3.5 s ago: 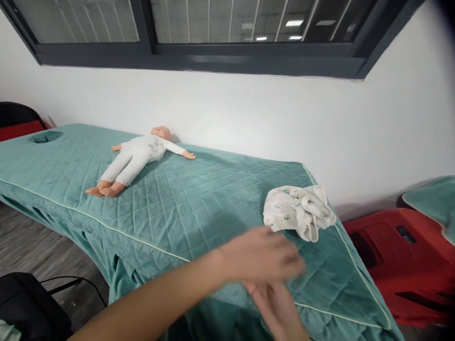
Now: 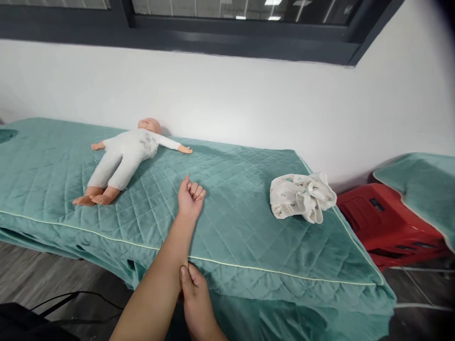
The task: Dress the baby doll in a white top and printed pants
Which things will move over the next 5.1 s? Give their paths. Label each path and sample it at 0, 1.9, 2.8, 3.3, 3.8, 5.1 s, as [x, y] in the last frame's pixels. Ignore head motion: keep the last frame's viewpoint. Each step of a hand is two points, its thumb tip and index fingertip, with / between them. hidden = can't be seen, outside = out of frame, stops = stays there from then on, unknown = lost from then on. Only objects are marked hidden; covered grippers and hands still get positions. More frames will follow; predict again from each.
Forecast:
white long-sleeved baby top: [288, 194] [292, 197] [194, 175] [171, 203] [208, 203] [220, 205]
printed baby pants: [315, 197] [312, 196] [259, 216] [291, 215] [324, 213] [324, 213]
left hand: [189, 176]/[188, 191] [290, 198]/[291, 193] [169, 128]/[171, 140] [164, 156]/[166, 163] [218, 173]/[226, 161] [177, 173]/[179, 170]
right hand: [183, 265]/[170, 266] [310, 191]/[309, 191] [247, 221]/[242, 206] unknown

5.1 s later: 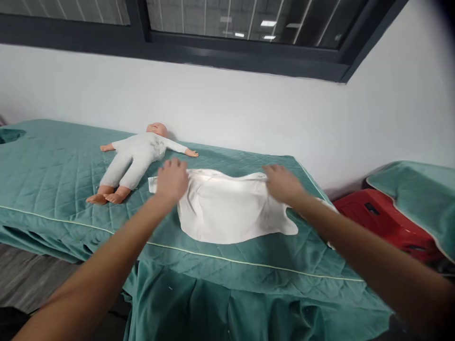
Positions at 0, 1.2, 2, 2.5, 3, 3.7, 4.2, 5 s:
white long-sleeved baby top: [229, 206] [235, 181] [235, 182] [236, 181] [239, 180] [240, 184] stops
left hand: [189, 174]/[190, 171] [230, 163]/[221, 157] [230, 164]/[220, 159] [235, 175]/[224, 169] [235, 174]/[225, 166] [233, 165]/[228, 159] stops
right hand: [269, 180]/[261, 169] [243, 167]/[253, 161] [241, 167]/[250, 163] [238, 174]/[245, 168] [251, 189]/[247, 181] [287, 168]/[289, 166] [283, 172]/[288, 169] [269, 167]/[268, 166]

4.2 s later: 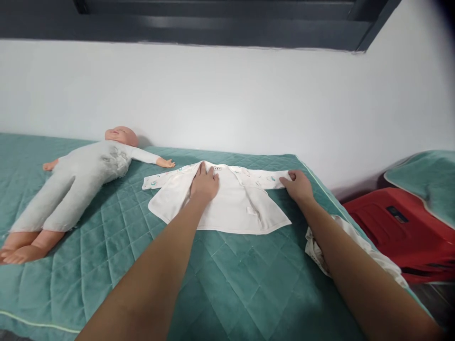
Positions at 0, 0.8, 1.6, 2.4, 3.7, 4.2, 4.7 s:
baby doll with white cloth body: [89, 168] [89, 168] [89, 168] [89, 168] [87, 163] [128, 154] [233, 179]
white long-sleeved baby top: [227, 199] [228, 199] [223, 197] [220, 197] [217, 201] stops
left hand: [216, 174]/[212, 167] [217, 174]/[213, 167] [213, 177]/[203, 170] [179, 213]/[179, 214] [55, 157]/[77, 167] [72, 146]/[102, 153] [228, 181]/[221, 178]
right hand: [282, 178]/[288, 174] [264, 175]/[262, 173] [228, 196]/[226, 186] [200, 179]/[195, 175] unknown

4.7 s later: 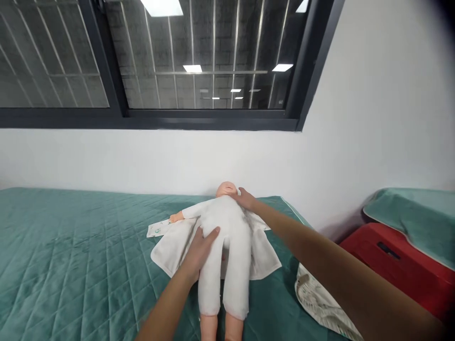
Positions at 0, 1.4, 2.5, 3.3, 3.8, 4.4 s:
baby doll with white cloth body: [225, 224] [228, 234] stops
white long-sleeved baby top: [213, 246] [203, 250] [211, 245] [212, 248] [205, 248] [206, 243]
left hand: [219, 227]/[214, 224] [172, 223]/[175, 222] [186, 225]/[189, 223] stops
right hand: [227, 192]/[240, 188] [192, 217]/[192, 212] [164, 256]/[163, 258] outside outside [170, 300]/[163, 312]

